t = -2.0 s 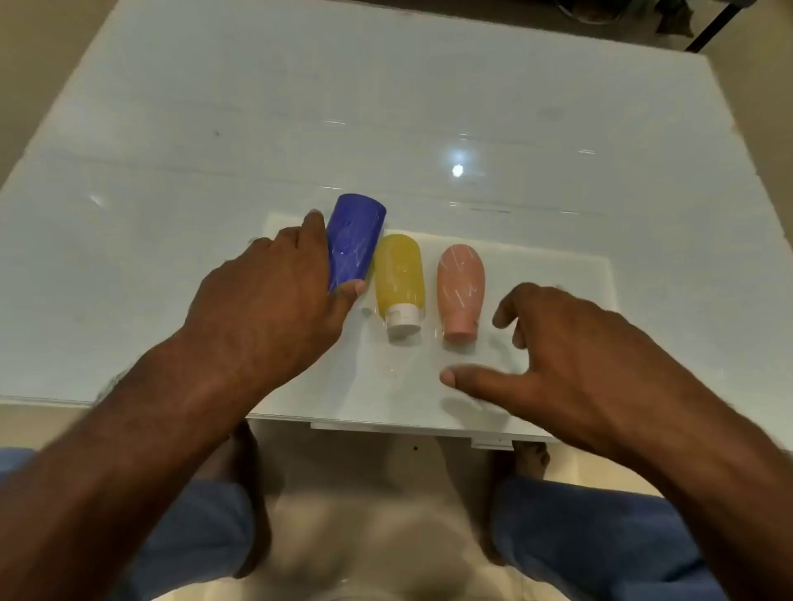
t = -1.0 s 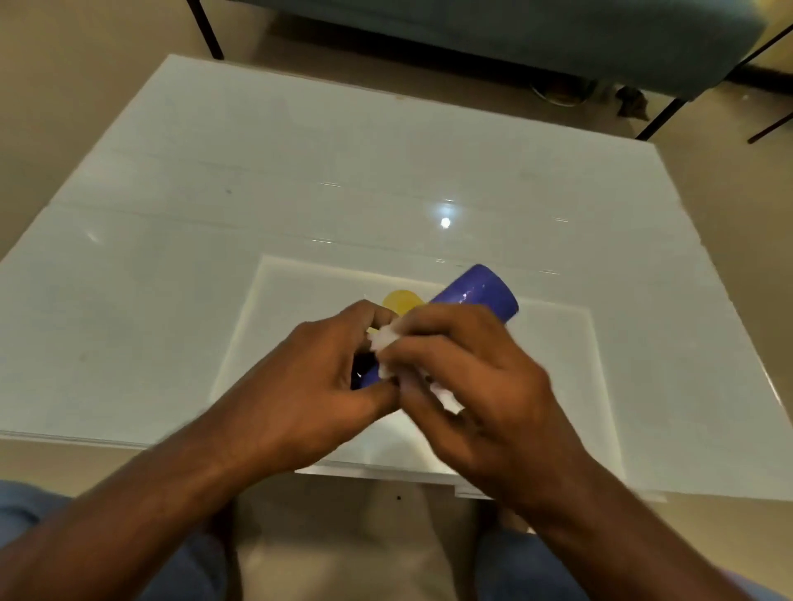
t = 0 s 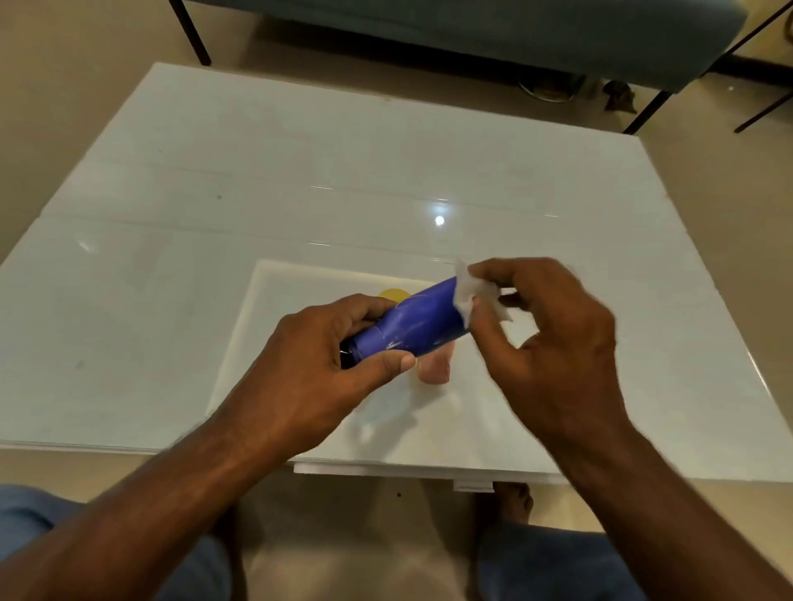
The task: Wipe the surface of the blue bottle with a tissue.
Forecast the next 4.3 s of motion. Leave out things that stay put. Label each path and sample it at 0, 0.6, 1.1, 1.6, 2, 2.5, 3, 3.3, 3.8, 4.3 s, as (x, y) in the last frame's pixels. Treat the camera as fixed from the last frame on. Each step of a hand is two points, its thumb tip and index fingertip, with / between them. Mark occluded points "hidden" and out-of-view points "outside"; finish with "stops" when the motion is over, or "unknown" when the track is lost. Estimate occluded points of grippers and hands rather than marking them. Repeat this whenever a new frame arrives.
blue bottle: (421, 318) (484, 315) (432, 307) (435, 302) (441, 297) (508, 289) (502, 292) (420, 341) (451, 291) (463, 295)
white tissue: (476, 292) (485, 289) (492, 285) (488, 284) (477, 292) (415, 335) (407, 329) (442, 323) (400, 325) (388, 346)
left hand: (412, 354)/(406, 313) (412, 366)/(427, 333) (402, 341)/(407, 311) (399, 327)/(413, 317) (389, 298)/(426, 350) (403, 313)/(421, 381) (411, 311)/(420, 382) (401, 313)/(420, 368) (395, 312)/(418, 360) (400, 312)/(427, 364)
right hand: (479, 305)/(483, 276) (417, 358)/(398, 351) (502, 305)/(500, 281) (497, 313)/(492, 296) (486, 310)/(493, 283) (448, 344)/(429, 327) (444, 345)/(421, 325) (455, 337)/(447, 305) (425, 359)/(422, 340) (414, 379)/(406, 354)

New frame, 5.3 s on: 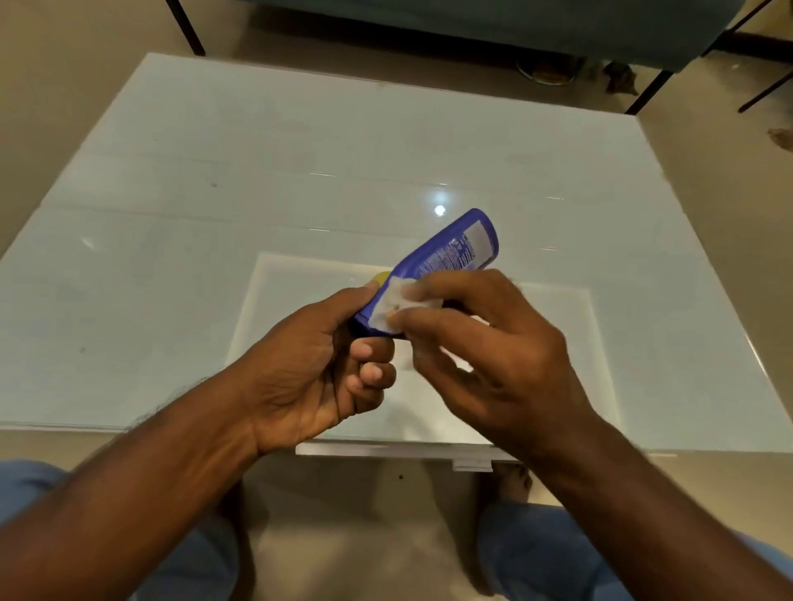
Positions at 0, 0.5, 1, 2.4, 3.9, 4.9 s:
blue bottle: (431, 261) (437, 271) (428, 272) (393, 413) (355, 349) (372, 323)
white tissue: (399, 304) (476, 260) (490, 242) (418, 300) (367, 409) (432, 304)
left hand: (380, 281)/(424, 321) (399, 295)/(415, 325) (401, 315)/(396, 263) (388, 284)/(429, 309) (331, 251)/(365, 291) (310, 239)/(332, 257)
right hand: (421, 323)/(413, 301) (490, 274)/(485, 245) (503, 257)/(504, 226) (438, 309)/(426, 286) (391, 392)/(368, 396) (462, 288)/(433, 276)

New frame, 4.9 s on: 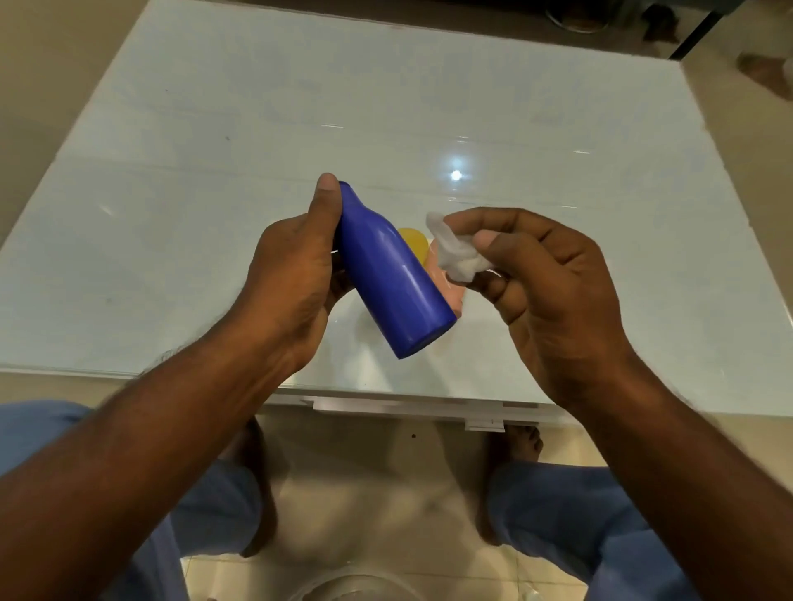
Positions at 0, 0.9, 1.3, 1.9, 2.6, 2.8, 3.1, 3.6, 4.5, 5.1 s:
blue bottle: (392, 275) (393, 235) (420, 211) (438, 208) (451, 224) (441, 227) (445, 229) (440, 229) (428, 235) (444, 233)
white tissue: (456, 252) (483, 217) (512, 200) (529, 185) (528, 173) (458, 195) (485, 181) (493, 185) (451, 215) (525, 206)
left hand: (329, 185)/(351, 205) (320, 194)/(349, 213) (345, 198)/(363, 214) (377, 217)/(367, 200) (409, 252)/(408, 218) (418, 256)/(417, 213) (415, 263)/(410, 210) (412, 271)/(405, 205) (403, 261)/(394, 209) (383, 229)/(395, 232)
right hand: (487, 235)/(458, 221) (475, 237)/(480, 196) (468, 239)/(517, 167) (501, 214)/(530, 165) (562, 195)/(557, 168) (485, 257)/(465, 207) (513, 239)/(498, 184) (505, 246)/(497, 181) (476, 263)/(459, 216) (528, 213)/(532, 189)

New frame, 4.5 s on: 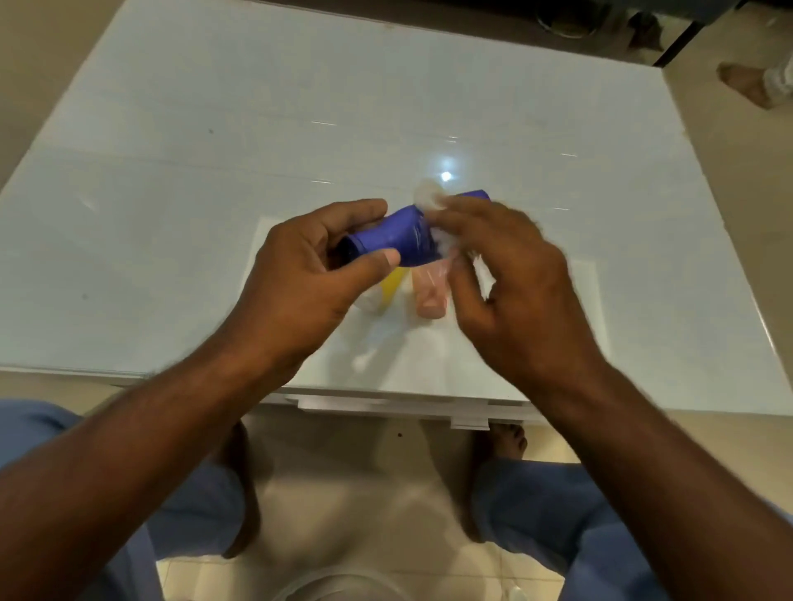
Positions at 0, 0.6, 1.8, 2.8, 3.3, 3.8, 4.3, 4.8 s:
blue bottle: (411, 233) (428, 231) (406, 246) (373, 205) (381, 212) (374, 207) (350, 213) (345, 231)
white tissue: (435, 213) (508, 206) (454, 213) (405, 175) (433, 180) (396, 202) (385, 180) (385, 203)
left hand: (386, 258)/(379, 206) (367, 226)/(380, 229) (353, 234)/(404, 287) (331, 191)/(380, 244) (332, 203)/(379, 259) (377, 220)/(403, 257) (343, 202)/(312, 178) (298, 182)/(313, 209)
right hand: (459, 261)/(442, 215) (510, 212)/(514, 188) (456, 242)/(460, 216) (414, 201)/(413, 177) (437, 215)/(437, 189) (387, 258)/(406, 207) (419, 227)/(427, 189) (393, 256)/(401, 200)

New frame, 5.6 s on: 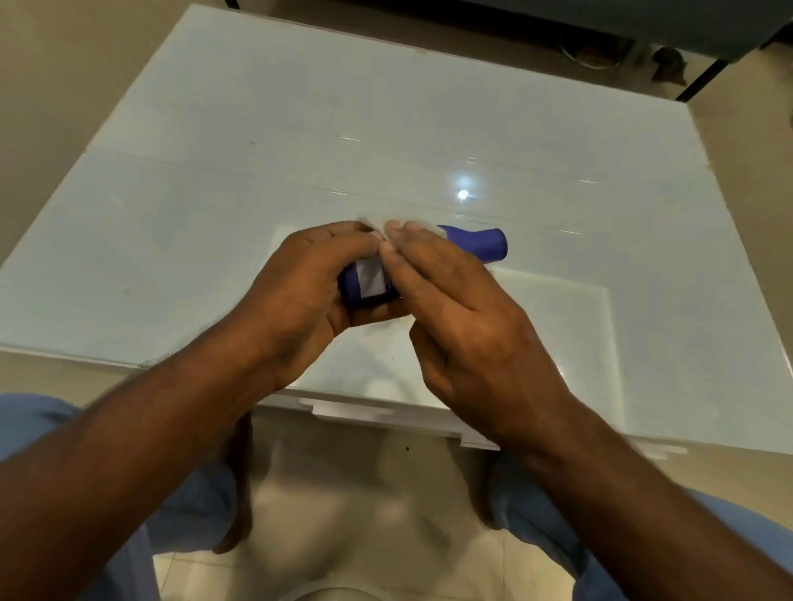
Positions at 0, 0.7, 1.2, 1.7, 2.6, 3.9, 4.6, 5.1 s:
blue bottle: (403, 263) (420, 264) (413, 247) (405, 250) (392, 273) hidden hidden hidden
white tissue: (415, 229) (449, 252) (375, 299) (375, 293) (412, 259) hidden hidden hidden
left hand: (369, 236)/(399, 238) (386, 245)/(404, 241) (366, 258)/(403, 251) (362, 262)/(391, 250) (366, 257)/(394, 282) unknown
right hand: (441, 288)/(401, 249) (474, 265)/(465, 255) (400, 302)/(394, 275) (403, 309)/(395, 291) (431, 284)/(425, 273) unknown

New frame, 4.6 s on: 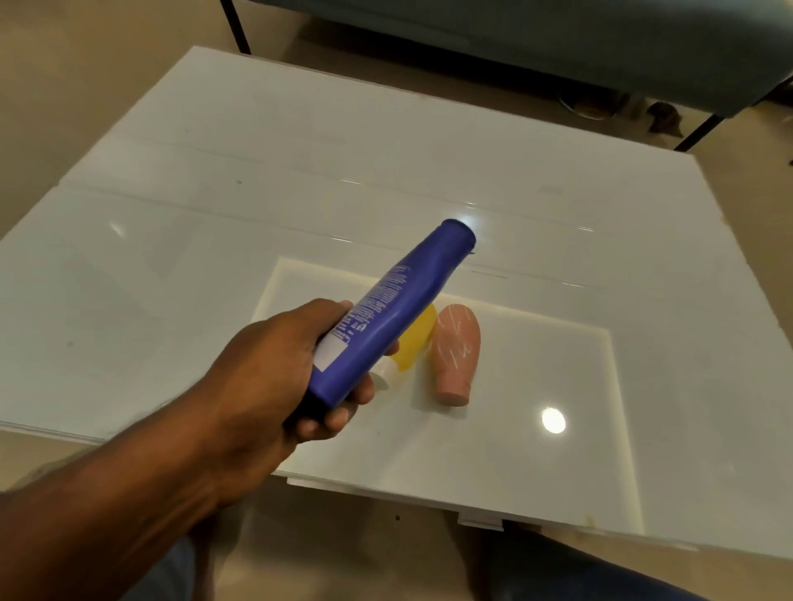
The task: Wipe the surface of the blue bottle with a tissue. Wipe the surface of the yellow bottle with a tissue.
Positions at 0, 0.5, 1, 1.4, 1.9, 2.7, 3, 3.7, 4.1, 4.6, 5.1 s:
blue bottle: hidden hidden (398, 335) (395, 320) (376, 301) (407, 321) (331, 293) (319, 309) (323, 303) stops
white tissue: hidden hidden (472, 297) (437, 281) (414, 288) (459, 297) (509, 299) (512, 301) (510, 299) (509, 303) (516, 284)
yellow bottle with white cap: (413, 342) (413, 342) (413, 342) (413, 342) (413, 342) (413, 342) (413, 342) (413, 342) (413, 342) (405, 321) (401, 267)

